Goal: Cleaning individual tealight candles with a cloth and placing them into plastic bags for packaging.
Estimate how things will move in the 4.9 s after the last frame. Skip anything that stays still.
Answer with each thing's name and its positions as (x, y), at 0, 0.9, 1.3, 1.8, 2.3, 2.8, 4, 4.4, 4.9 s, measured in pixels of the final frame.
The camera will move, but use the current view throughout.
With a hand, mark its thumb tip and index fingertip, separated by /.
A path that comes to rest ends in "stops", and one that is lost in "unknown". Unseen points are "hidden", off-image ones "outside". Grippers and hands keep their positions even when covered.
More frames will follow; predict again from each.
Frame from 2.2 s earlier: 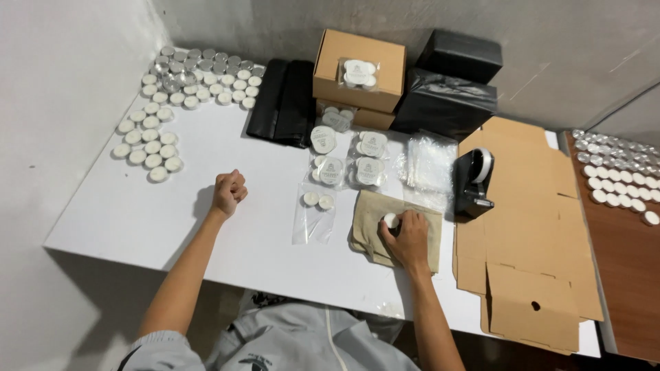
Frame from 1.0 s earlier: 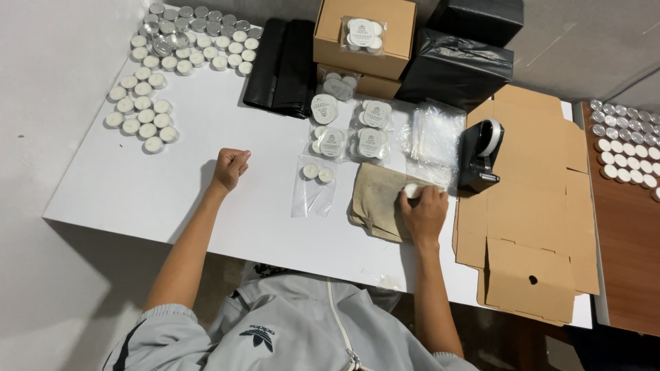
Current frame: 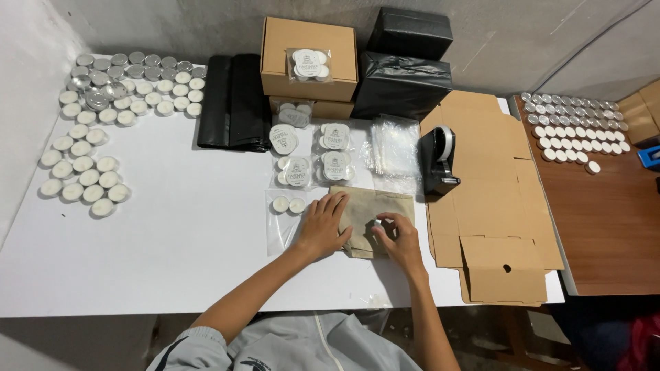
white tealight candle: (376, 224) (369, 215) (388, 205) (340, 219) (288, 235) (286, 218) stops
left hand: (350, 227)/(347, 197) (351, 229)/(347, 198) (306, 255)/(300, 216) (278, 238)/(276, 238) (279, 238)/(279, 235) (279, 240)/(280, 238) (262, 241)/(268, 232) (259, 237)/(258, 225) (262, 256)/(253, 231)
right hand: (374, 227)/(378, 217) (360, 221)/(369, 208) (381, 208)/(394, 194) (287, 269)/(280, 251) (287, 245)/(285, 236) (283, 255)/(290, 235) (274, 254)/(290, 225) (275, 253)/(283, 226) (286, 259)/(287, 232)

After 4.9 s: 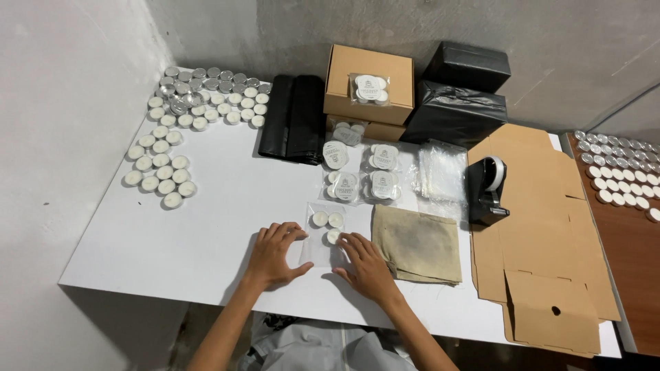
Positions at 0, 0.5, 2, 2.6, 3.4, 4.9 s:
white tealight candle: (179, 162) (180, 161) (405, 241) (418, 236) (402, 238) (426, 225)
left hand: (314, 263)/(305, 238) (190, 172)/(178, 158) (406, 269)/(404, 218) (399, 270)/(395, 213) stops
right hand: (334, 269)/(337, 243) (337, 266)/(344, 233) (401, 246)/(410, 235) (413, 237)/(422, 231) (395, 241)/(407, 235) (421, 225)/(432, 224)

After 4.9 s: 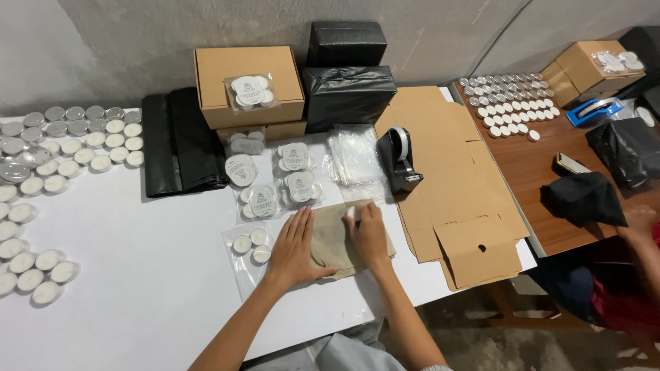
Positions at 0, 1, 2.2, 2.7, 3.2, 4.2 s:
white tealight candle: (352, 214) (351, 253) (345, 218) (338, 236) (343, 222) (298, 270)
left hand: (338, 272)/(314, 215) (337, 272)/(313, 216) (337, 272)/(313, 216) (337, 271)/(313, 216) (337, 271)/(313, 216) (259, 299)/(245, 279)
right hand: (346, 216)/(357, 211) (344, 259)/(351, 249) (340, 222)/(351, 210) (337, 239)/(338, 226) (342, 231)/(344, 214) (300, 278)/(299, 258)

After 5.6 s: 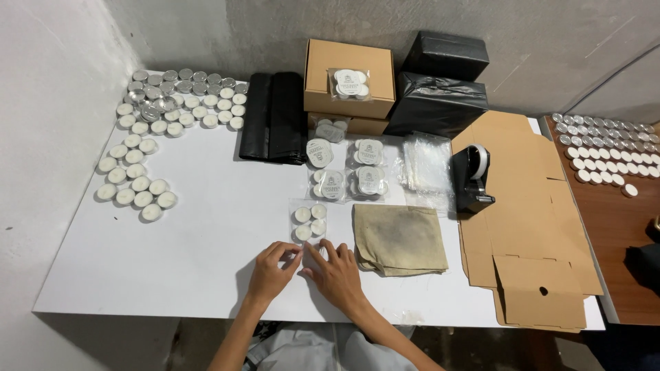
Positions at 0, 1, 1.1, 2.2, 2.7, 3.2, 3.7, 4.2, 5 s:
round white printed label: (319, 151) (319, 151) (319, 151) (321, 151) (327, 229) (323, 254) (305, 263) (308, 240) (310, 218)
left hand: (300, 255)/(299, 251) (296, 255)/(293, 254) (296, 256)/(292, 256) (292, 254)/(290, 248) (313, 233)/(314, 231) (316, 264)/(304, 238) (291, 251)/(288, 252) (292, 251)/(288, 249) (297, 252)/(295, 251)
right hand: (304, 269)/(307, 243) (342, 225)/(339, 216) (340, 194)/(338, 190) (343, 154)/(341, 154) (339, 219)/(334, 218) (332, 264)/(332, 261) (312, 279)/(315, 279) (314, 257)/(319, 262) (315, 242)/(316, 239)

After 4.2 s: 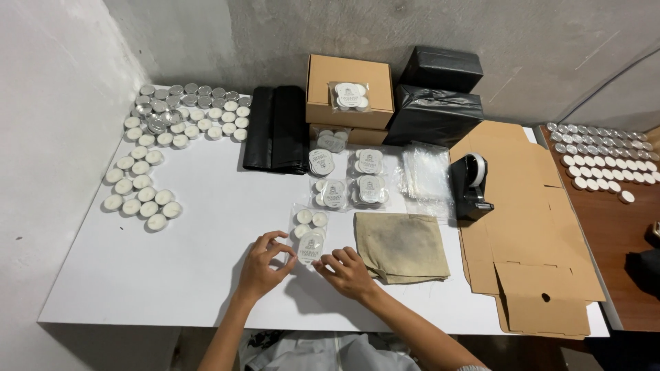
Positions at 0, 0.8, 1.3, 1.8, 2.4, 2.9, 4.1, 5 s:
clear plastic bag with tealights: (308, 233) (311, 229) (310, 227) (309, 226) (309, 228) (309, 229) (321, 242) (325, 242)
round white printed label: (310, 247) (312, 225) (312, 222) (311, 221) (310, 221) (309, 222) hidden hidden
left hand: (295, 258)/(291, 257) (300, 259)/(298, 258) (302, 257)/(300, 256) (302, 257)/(300, 256) (296, 264)/(300, 256) (293, 250)/(292, 247) (312, 231)/(308, 221) (314, 226)/(311, 221)
right hand: (316, 263)/(322, 269) (317, 250)/(318, 246) (319, 241)/(321, 239) (318, 241)/(314, 229) (322, 263)/(318, 260) (333, 246)/(327, 241) (342, 221)/(340, 221) (345, 220)/(345, 219)

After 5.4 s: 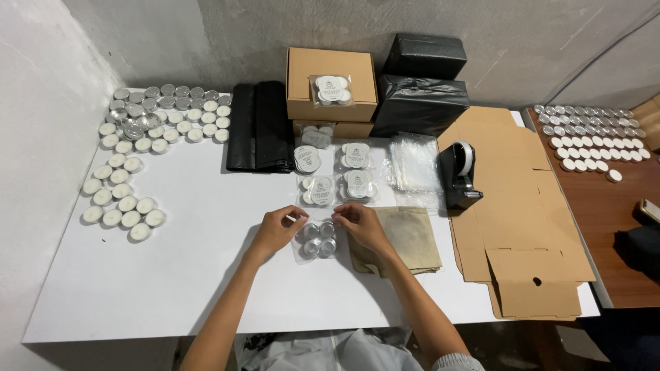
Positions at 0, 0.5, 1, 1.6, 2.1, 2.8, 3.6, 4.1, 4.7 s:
clear plastic bag with tealights: (318, 239) (320, 241) (317, 241) (316, 235) (323, 233) (327, 231) (329, 231) stops
left hand: (305, 220)/(307, 215) (303, 229)/(308, 220) (305, 221)/(303, 219) (308, 237)/(308, 231) (317, 249)/(316, 232) (320, 247)/(321, 230) (321, 247)/(323, 228) (321, 247)/(322, 227) (321, 246)/(325, 222)
right hand: (334, 219)/(334, 212) (335, 229)/(331, 216) (339, 231)/(337, 224) (328, 252)/(327, 231) (342, 240)/(344, 223) (474, 186)/(478, 192) (474, 191)/(471, 197) (477, 197)/(474, 205) (475, 199)/(470, 202)

